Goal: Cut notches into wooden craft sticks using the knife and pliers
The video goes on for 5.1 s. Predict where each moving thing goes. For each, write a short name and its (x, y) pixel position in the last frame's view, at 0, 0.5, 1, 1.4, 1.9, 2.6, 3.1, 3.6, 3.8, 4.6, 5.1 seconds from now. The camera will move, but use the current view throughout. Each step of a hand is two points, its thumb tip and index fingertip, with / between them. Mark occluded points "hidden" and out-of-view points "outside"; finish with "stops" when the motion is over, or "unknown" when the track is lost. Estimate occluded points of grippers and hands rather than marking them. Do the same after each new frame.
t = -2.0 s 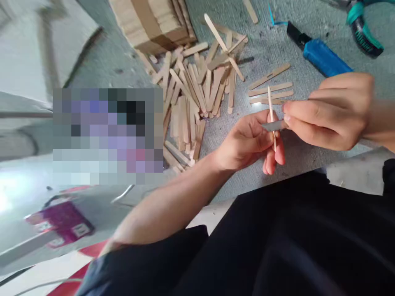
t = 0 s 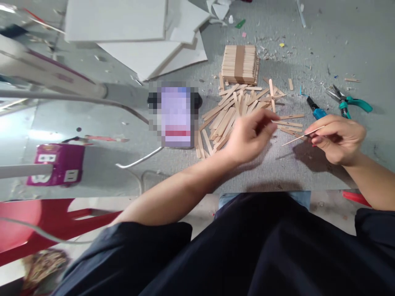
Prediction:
wooden craft stick: (302, 136) (296, 137) (294, 137) (283, 137) (279, 137) (277, 138) (278, 136) (281, 136) (282, 136) (277, 138) (274, 143)
small pink-handled knife: (310, 136) (307, 137) (304, 138) (302, 140) (294, 142) (296, 147) (298, 157) (296, 149) (296, 150) (299, 145) (302, 148)
left hand: (276, 123)/(274, 119) (169, 117)/(134, 52) (180, 82)/(142, 46) (279, 147)/(272, 148) (277, 142)/(264, 159) (272, 145)/(265, 157) (271, 145)/(264, 155) (270, 147)/(270, 150) (269, 146)/(270, 148) (265, 142)/(260, 154) (272, 138)/(262, 150)
right hand: (306, 140)/(310, 142) (302, 139)/(306, 144) (299, 140)/(301, 144) (295, 135)/(297, 142) (283, 142)/(298, 150) (288, 145)/(288, 152) (285, 145)/(294, 154) (289, 148)/(288, 154) (288, 150)/(287, 155) (290, 144)/(290, 148) (282, 147)/(293, 149)

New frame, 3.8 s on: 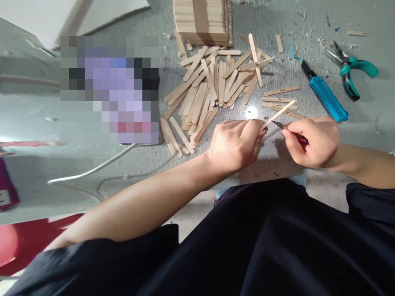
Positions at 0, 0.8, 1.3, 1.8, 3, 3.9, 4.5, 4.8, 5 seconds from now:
wooden craft stick: (275, 117) (269, 119) (265, 126) (262, 116) (273, 120) (273, 123) stops
small pink-handled knife: (293, 132) (296, 127) (299, 130) (288, 128) (287, 126) (287, 129) (288, 130) (287, 130) (285, 128)
left hand: (260, 131)/(261, 132) (254, 126)/(249, 142) (262, 121)/(252, 136) (286, 122)/(270, 129) (276, 130)/(283, 123) (278, 132)/(283, 127) (271, 129)/(281, 124) stops
right hand: (284, 133)/(282, 140) (286, 126)/(285, 131) (276, 130)/(289, 131) (272, 133)/(284, 136) (286, 126)/(279, 126) (289, 129)/(281, 135) (287, 127)/(277, 130) (288, 127)/(274, 126) (288, 129)/(273, 123)

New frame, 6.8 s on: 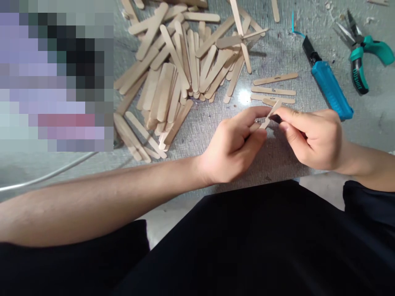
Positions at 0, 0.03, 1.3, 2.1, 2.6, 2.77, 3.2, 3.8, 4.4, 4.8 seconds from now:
small pink-handled knife: (281, 123) (281, 122) (278, 131) (276, 130) (276, 132) (277, 132) (275, 132) (274, 129) stops
left hand: (265, 132)/(279, 120) (264, 132)/(279, 120) (267, 142)/(280, 121) (271, 142)/(280, 119) (268, 149)/(281, 120) (266, 149)/(281, 120) (268, 143)/(279, 121) (253, 130)/(273, 119) (255, 127)/(274, 121) (257, 128)/(277, 124)
right hand: (286, 123)/(270, 122) (286, 122)/(270, 123) (280, 130)/(267, 127) (281, 132)/(263, 124) (281, 132)/(264, 125) (280, 133)/(263, 125) (280, 133)/(267, 126) (281, 133)/(262, 119) (284, 132)/(263, 118) (285, 128)/(266, 119)

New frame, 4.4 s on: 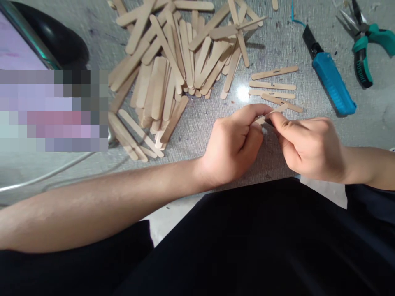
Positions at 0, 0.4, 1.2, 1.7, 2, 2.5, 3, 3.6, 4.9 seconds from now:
wooden craft stick: (266, 117) (264, 118) (262, 127) (261, 128) (261, 126) (261, 127) (261, 128) (264, 129) (264, 130)
left hand: (254, 124)/(273, 117) (256, 125)/(276, 120) (247, 129)/(250, 145) (247, 131)/(247, 145) (248, 131)/(246, 145) (248, 131)/(245, 146) (249, 130)/(245, 145) (251, 130)/(247, 142) (252, 130)/(249, 143)
right hand: (284, 129)/(262, 114) (285, 125)/(265, 116) (276, 125)/(290, 139) (274, 123)/(287, 137) (275, 122)/(277, 132) (276, 121)/(283, 133) (275, 121)/(285, 134) (275, 130)/(287, 138) (282, 125)/(286, 135)

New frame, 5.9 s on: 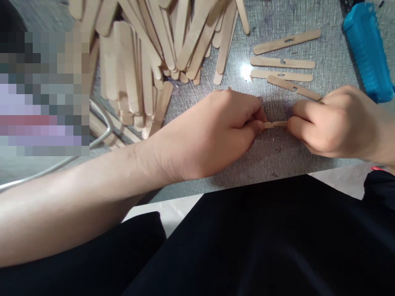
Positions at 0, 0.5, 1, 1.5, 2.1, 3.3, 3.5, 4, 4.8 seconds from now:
wooden craft stick: (272, 125) (270, 126) (266, 122) (270, 118) (271, 116) (242, 95) (232, 97) (243, 127) (250, 146)
small pink-handled knife: hidden hidden (290, 127) (289, 96) (299, 142) stops
teal and black needle-nose pliers: outside outside outside outside outside (346, 74) (333, 89) (309, 125) (305, 134)
left hand: (255, 126)/(253, 139) (256, 127)/(251, 138) (254, 125)/(253, 139) (262, 123)/(258, 135) (284, 124)/(269, 117) (257, 89)/(222, 43) (244, 93)/(194, 36) (262, 123)/(218, 68) (265, 161)/(243, 88)
right hand: (292, 116)/(296, 128) (291, 114)/(300, 130) (307, 105)/(319, 130) (287, 90)/(298, 100) (352, 38)/(377, 9) unknown

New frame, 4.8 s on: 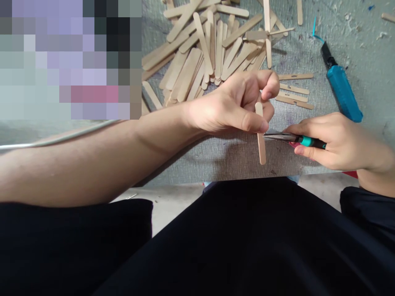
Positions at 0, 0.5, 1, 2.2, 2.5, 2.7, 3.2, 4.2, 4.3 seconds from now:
wooden craft stick: (260, 134) (260, 134) (258, 140) (278, 93) (275, 94) (276, 95) (279, 98) (282, 104) (280, 101)
teal and black needle-nose pliers: (299, 140) (298, 142) (296, 144) (305, 120) (301, 120) (303, 121) (304, 121) stops
left hand: (271, 145)/(261, 96) (267, 140)/(265, 104) (259, 122)/(250, 88) (284, 131)/(278, 103) (278, 119)/(272, 100) (283, 121)/(272, 102) (283, 122)/(273, 104) (293, 137)/(276, 115) (291, 126)/(274, 110)
right hand: (293, 150)/(279, 144) (293, 151)/(280, 144) (292, 152)/(278, 146) (299, 126)/(287, 124) (296, 127)/(285, 121) (296, 127)/(282, 121) (296, 128)/(283, 119) (295, 132)/(287, 126) (296, 128)/(286, 118)

